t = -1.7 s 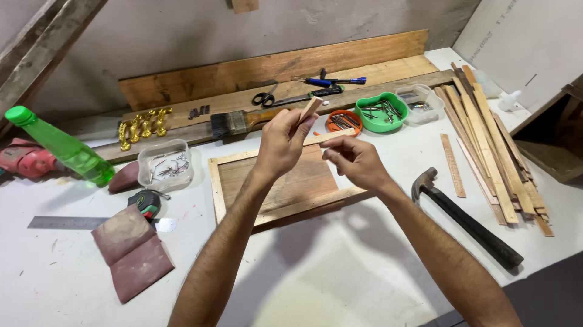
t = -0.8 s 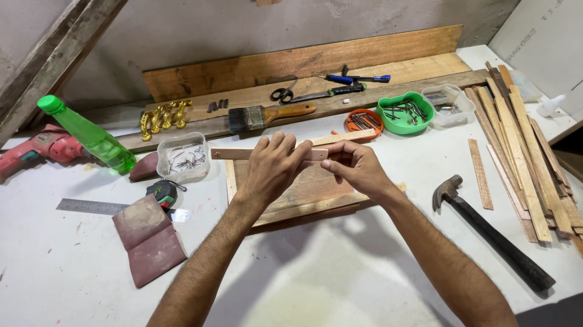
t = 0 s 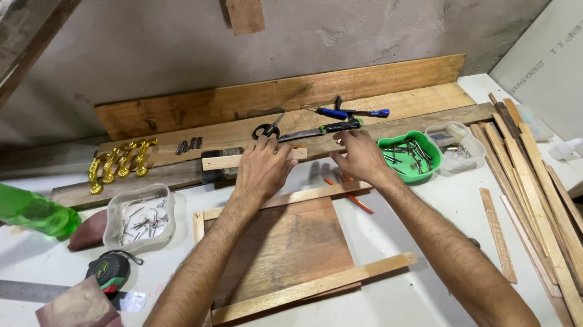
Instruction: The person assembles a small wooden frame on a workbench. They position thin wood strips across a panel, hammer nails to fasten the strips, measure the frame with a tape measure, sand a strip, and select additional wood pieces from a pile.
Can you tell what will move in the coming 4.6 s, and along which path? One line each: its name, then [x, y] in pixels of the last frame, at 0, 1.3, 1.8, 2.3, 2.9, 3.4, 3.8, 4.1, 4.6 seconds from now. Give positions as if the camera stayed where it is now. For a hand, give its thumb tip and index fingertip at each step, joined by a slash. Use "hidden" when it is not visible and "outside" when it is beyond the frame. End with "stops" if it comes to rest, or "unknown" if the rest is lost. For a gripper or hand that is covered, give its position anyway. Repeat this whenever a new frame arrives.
short wood strip: [254, 159] [258, 169] [255, 218] [141, 310] [156, 321] [176, 312] [213, 291] [227, 278] [236, 282]
knife with black and green handle: [321, 131] [353, 154] [364, 202] [271, 264] [296, 229] [281, 263] [288, 257] [290, 257] [304, 252]
left hand: [295, 163]/[286, 151] [306, 167]/[296, 155] [304, 213]/[297, 200] [220, 299]/[202, 284] [226, 324]/[207, 298] [224, 304]/[229, 274] [221, 289]/[237, 278] [231, 283]/[246, 278] [241, 283]/[250, 284]
right hand: [333, 155]/[338, 139] [366, 169]/[365, 156] [364, 218]/[370, 207] [261, 296]/[279, 271] [288, 250]/[307, 239] [271, 295]/[289, 273] [281, 282]/[298, 266] [282, 282]/[304, 265] [297, 279]/[316, 260]

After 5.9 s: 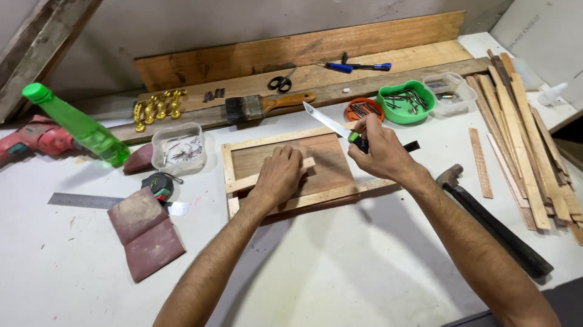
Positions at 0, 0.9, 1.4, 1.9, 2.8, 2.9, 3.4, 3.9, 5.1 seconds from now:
short wood strip: [270, 175] [272, 177] [272, 177] [272, 177] [272, 177] [272, 177] [275, 178] [271, 180] [323, 149]
knife with black and green handle: [351, 136] [352, 99] [356, 83] stops
left hand: [306, 170]/[296, 163] [327, 107]/[323, 101] [330, 90]/[335, 85] [337, 91]/[335, 85] [316, 122]/[311, 114] [305, 131]/[299, 124] [266, 179]/[258, 166] [237, 190]/[232, 175] [300, 167]/[294, 149]
right hand: [352, 145]/[361, 129] [364, 100]/[362, 88] [370, 80]/[367, 72] [373, 81]/[371, 74] [362, 111]/[366, 106] [350, 124]/[355, 118] [307, 177]/[301, 160] [305, 178]/[303, 164] [338, 168]/[350, 168]

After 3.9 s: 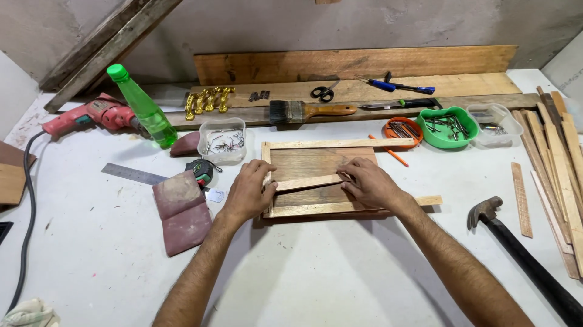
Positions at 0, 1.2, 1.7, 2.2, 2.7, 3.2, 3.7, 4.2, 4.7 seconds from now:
short wood strip: [305, 183] [361, 161] [358, 164] [381, 168] stops
left hand: [275, 185]/[272, 170] [338, 174]/[334, 155] [286, 178]/[270, 159] [335, 179]/[329, 157] [354, 183]/[344, 163] [303, 175]/[288, 156] [267, 179]/[256, 168] stops
right hand: [341, 185]/[340, 172] [375, 181]/[386, 184] [363, 185]/[368, 166] [384, 190]/[391, 168] [396, 180]/[408, 169] [338, 178]/[343, 160] [338, 152]/[327, 144] stops

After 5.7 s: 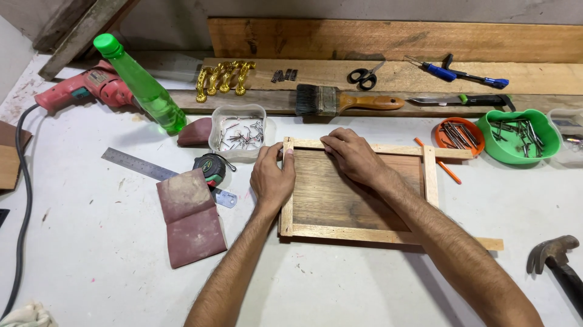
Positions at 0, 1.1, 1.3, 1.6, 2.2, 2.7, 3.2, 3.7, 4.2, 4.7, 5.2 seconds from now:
tape measure: [210, 168] [210, 168] [210, 168] [210, 168] [210, 168] [210, 168] [210, 168] [210, 168] [210, 168] [202, 170] [195, 180]
creased maroon sandpaper sheet: [191, 217] [191, 217] [191, 217] [191, 217] [191, 217] [191, 217] [191, 217] [191, 217] [191, 217] [191, 217] [182, 232]
left hand: [290, 153]/[280, 146] [282, 156]/[270, 147] [283, 158]/[272, 150] [287, 162]/[265, 152] [395, 188]/[385, 160] [410, 182]/[413, 163] [405, 182]/[407, 165] [395, 176]/[399, 156] [261, 184]/[253, 156] [176, 196]/[166, 172] [166, 208]/[152, 192]
right hand: [326, 149]/[322, 139] [315, 151]/[312, 142] [315, 153]/[312, 142] [330, 151]/[327, 139] [416, 184]/[432, 163] [424, 199]/[435, 169] [425, 199]/[433, 169] [426, 191]/[445, 161] [302, 193]/[312, 144] [213, 192]/[179, 159] [202, 196]/[172, 162]

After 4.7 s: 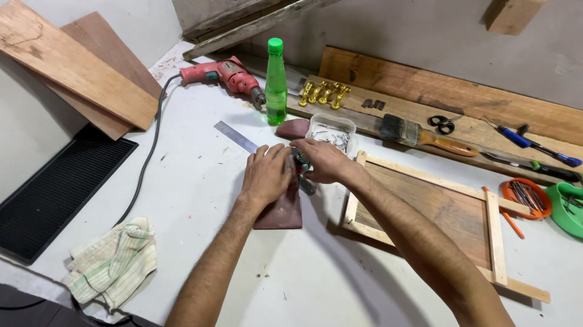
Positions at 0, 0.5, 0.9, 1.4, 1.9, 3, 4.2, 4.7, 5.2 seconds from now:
tape measure: [301, 159] [292, 165] [337, 142] [467, 192] [528, 204] [465, 198] [467, 192] [538, 212] [550, 221]
left hand: [287, 169]/[287, 148] [271, 178]/[263, 162] [324, 148]/[328, 150] [457, 188]/[459, 184] [508, 188]/[508, 187] [453, 192]/[441, 194] [448, 181]/[438, 180] [400, 170]/[394, 163] [394, 174]/[389, 169]
right hand: [309, 178]/[293, 143] [300, 178]/[287, 143] [346, 166]/[332, 129] [480, 185]/[470, 167] [515, 247]/[546, 157] [457, 216]/[461, 183] [467, 211]/[455, 178] [525, 217]/[514, 200] [536, 225]/[529, 207]

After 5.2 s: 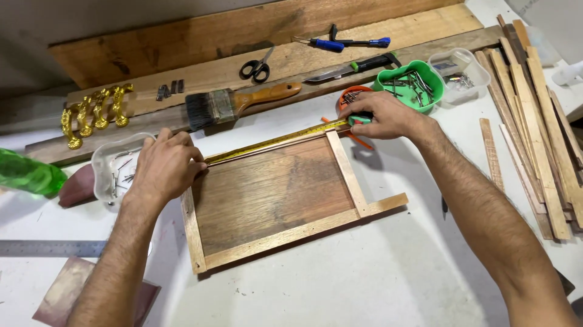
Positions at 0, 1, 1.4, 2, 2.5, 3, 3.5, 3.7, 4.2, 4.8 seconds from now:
tape measure: [362, 118] [285, 142] [145, 202] [125, 223] [133, 224] [141, 226] stops
left hand: [204, 168]/[199, 164] [192, 175]/[182, 164] [103, 245]/[91, 215] [93, 272]/[82, 256] [170, 211]/[159, 197] [289, 163]/[278, 154] [293, 145]/[290, 135] stops
right hand: [353, 131]/[341, 115] [268, 168]/[254, 123] [123, 241]/[116, 188] [116, 250]/[108, 218] [206, 183]/[212, 164] [352, 146]/[357, 143] [328, 159]/[333, 150] [327, 156]/[333, 157] [326, 157]/[332, 166] [326, 158]/[331, 156]

